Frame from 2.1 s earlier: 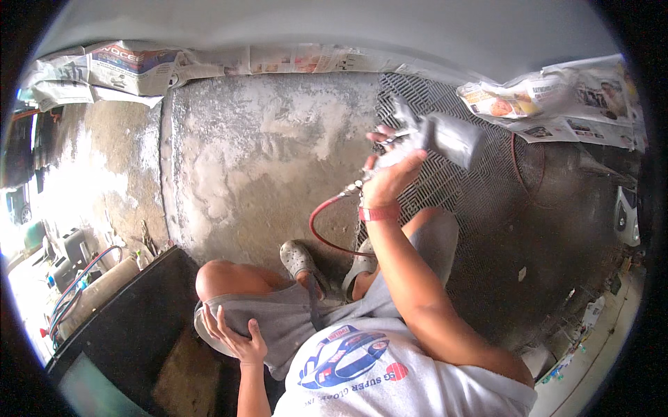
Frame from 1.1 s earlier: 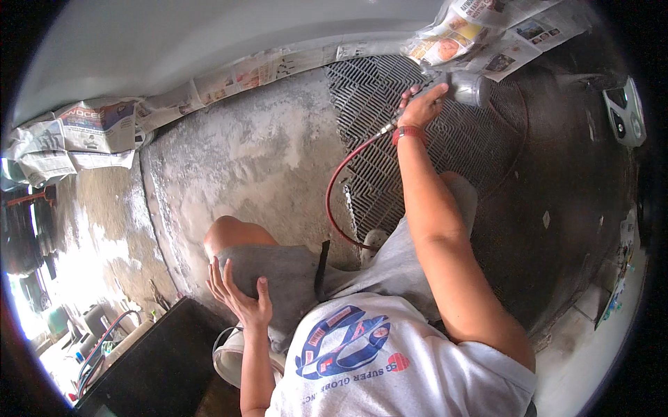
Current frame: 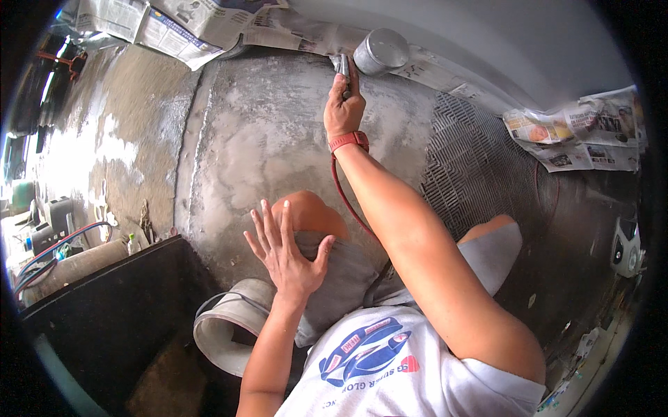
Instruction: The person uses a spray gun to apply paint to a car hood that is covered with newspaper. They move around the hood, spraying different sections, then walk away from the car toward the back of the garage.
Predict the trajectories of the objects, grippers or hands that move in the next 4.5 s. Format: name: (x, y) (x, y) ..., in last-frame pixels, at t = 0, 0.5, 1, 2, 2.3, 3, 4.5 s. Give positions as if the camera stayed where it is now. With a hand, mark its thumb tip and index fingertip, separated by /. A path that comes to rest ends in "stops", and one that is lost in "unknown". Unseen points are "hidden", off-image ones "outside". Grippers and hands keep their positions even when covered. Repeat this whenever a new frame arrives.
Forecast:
silver paint spray gun: (348, 65) (344, 53) (327, 34) (552, 171) (524, 147) (505, 93) (410, 29)
red air hose: (342, 196) (326, 197) (326, 195) (420, 213) (411, 218) (421, 232) (384, 227)
left hand: (330, 237)/(285, 203) (321, 229)/(276, 195) (312, 214)/(269, 182) unknown
right hand: (339, 74)/(348, 60) (334, 65)/(342, 50) (323, 46)/(326, 31) (555, 173)/(540, 163) (527, 155)/(504, 147) (508, 106)/(483, 93) (411, 44)/(397, 29)

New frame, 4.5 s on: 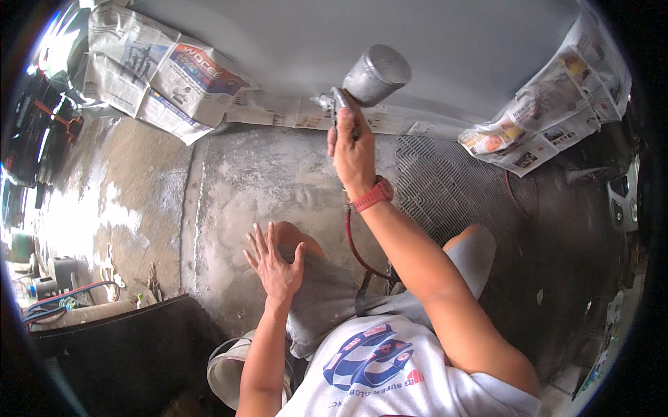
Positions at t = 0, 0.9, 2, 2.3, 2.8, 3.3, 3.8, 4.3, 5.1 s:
silver paint spray gun: (342, 98) (489, 125) (383, 84) (280, 79) (400, 57) (547, 133) (547, 118) (366, 58) (560, 115)
red air hose: (352, 248) (404, 245) (353, 251) (311, 251) (354, 239) (441, 255) (441, 243) (371, 254) (448, 243)
right hand: (343, 111)/(336, 99) (497, 136)/(472, 143) (401, 87)/(382, 108) (284, 85)/(281, 96) (417, 65)/(396, 87) (555, 143)/(533, 142) (555, 128)/(530, 122) (378, 70)/(359, 54) (570, 127)/(543, 131)

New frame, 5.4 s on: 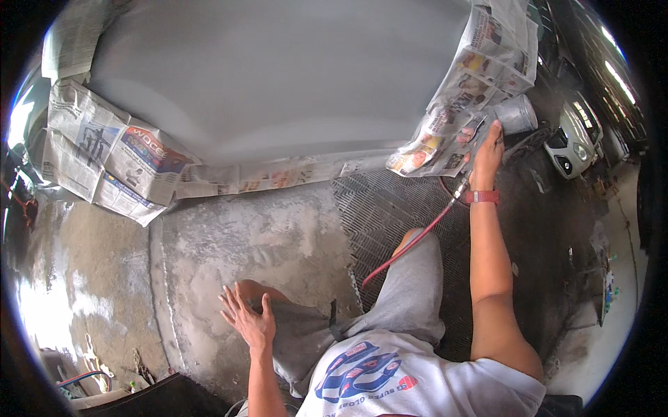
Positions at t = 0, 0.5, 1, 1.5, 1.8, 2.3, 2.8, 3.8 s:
silver paint spray gun: (490, 120) (382, 89) (267, 82) (438, 88) (482, 105) (456, 83) (254, 57) (473, 71)
red air hose: (405, 248) (364, 256) (316, 267) (388, 251) (406, 252) (391, 248) (303, 263) (402, 243)
right hand: (499, 119)/(478, 123) (397, 92)/(371, 110) (280, 79)/(256, 97) (448, 94)/(427, 102) (490, 109)/(470, 119) (470, 87)/(444, 102) (257, 59)/(247, 67) (485, 72)/(462, 92)

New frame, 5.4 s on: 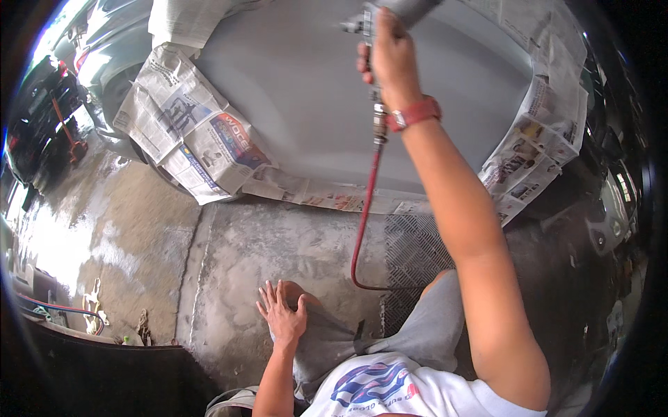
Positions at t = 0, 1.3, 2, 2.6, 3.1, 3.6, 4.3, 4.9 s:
silver paint spray gun: (374, 17) (503, 61) (396, 1) (560, 74) (561, 50) outside (510, 17) (585, 84)
red air hose: (362, 224) (436, 227) (397, 202) (494, 244) (496, 219) (444, 171) (475, 179) (498, 213)
right hand: (383, 10)/(361, 31) (514, 63)/(489, 71) outside (569, 70)/(552, 82) (564, 40)/(550, 51) outside outside/(506, 2) (587, 73)/(571, 82)

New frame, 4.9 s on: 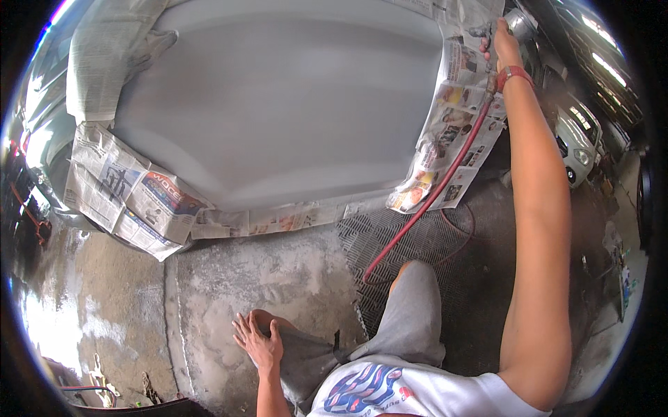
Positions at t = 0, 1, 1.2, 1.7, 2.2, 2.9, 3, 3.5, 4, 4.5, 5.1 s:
silver paint spray gun: (500, 28) (270, 38) (378, 38) (495, 90) (377, 72) (202, 116) (239, 108) (432, 118) (478, 135) (354, 136) (220, 159)
red air hose: (438, 191) (332, 244) (371, 241) (420, 242) (366, 259) (283, 280) (297, 281) (385, 271) (400, 268) (339, 282) (288, 295)
right hand: (499, 17)/(483, 33) (285, 15)/(271, 45) (390, 32)/(372, 57) (500, 86)/(480, 97) (389, 70)/(369, 95) (207, 107)/(203, 123) (247, 106)/(240, 127) (443, 122)/(422, 142) (485, 134)/(469, 142) (364, 144)/(348, 139) (224, 167)/(219, 156)

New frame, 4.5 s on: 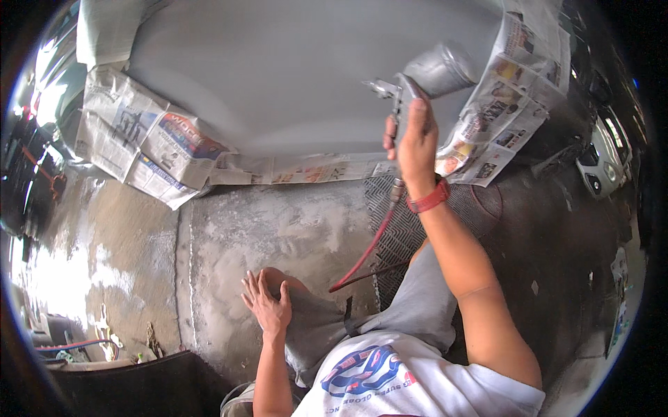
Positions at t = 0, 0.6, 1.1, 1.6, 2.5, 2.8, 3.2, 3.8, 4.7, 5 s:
silver paint spray gun: (409, 88) (248, 96) (447, 121) (506, 139) (342, 116) (273, 124) (374, 134) (476, 154) (378, 155) (328, 154)
red air hose: (371, 250) (313, 259) (381, 256) (412, 253) (334, 261) (311, 265) (347, 269) (388, 264) (346, 271) (340, 273)
right hand: (421, 98)/(400, 91) (252, 105)/(247, 94) (455, 134)/(435, 128) (513, 145)/(493, 146) (346, 131)/(336, 114) (275, 138)/(271, 122) (380, 148)/(371, 131) (481, 163)/(465, 160) (378, 169)/(375, 151) (329, 172)/(325, 152)

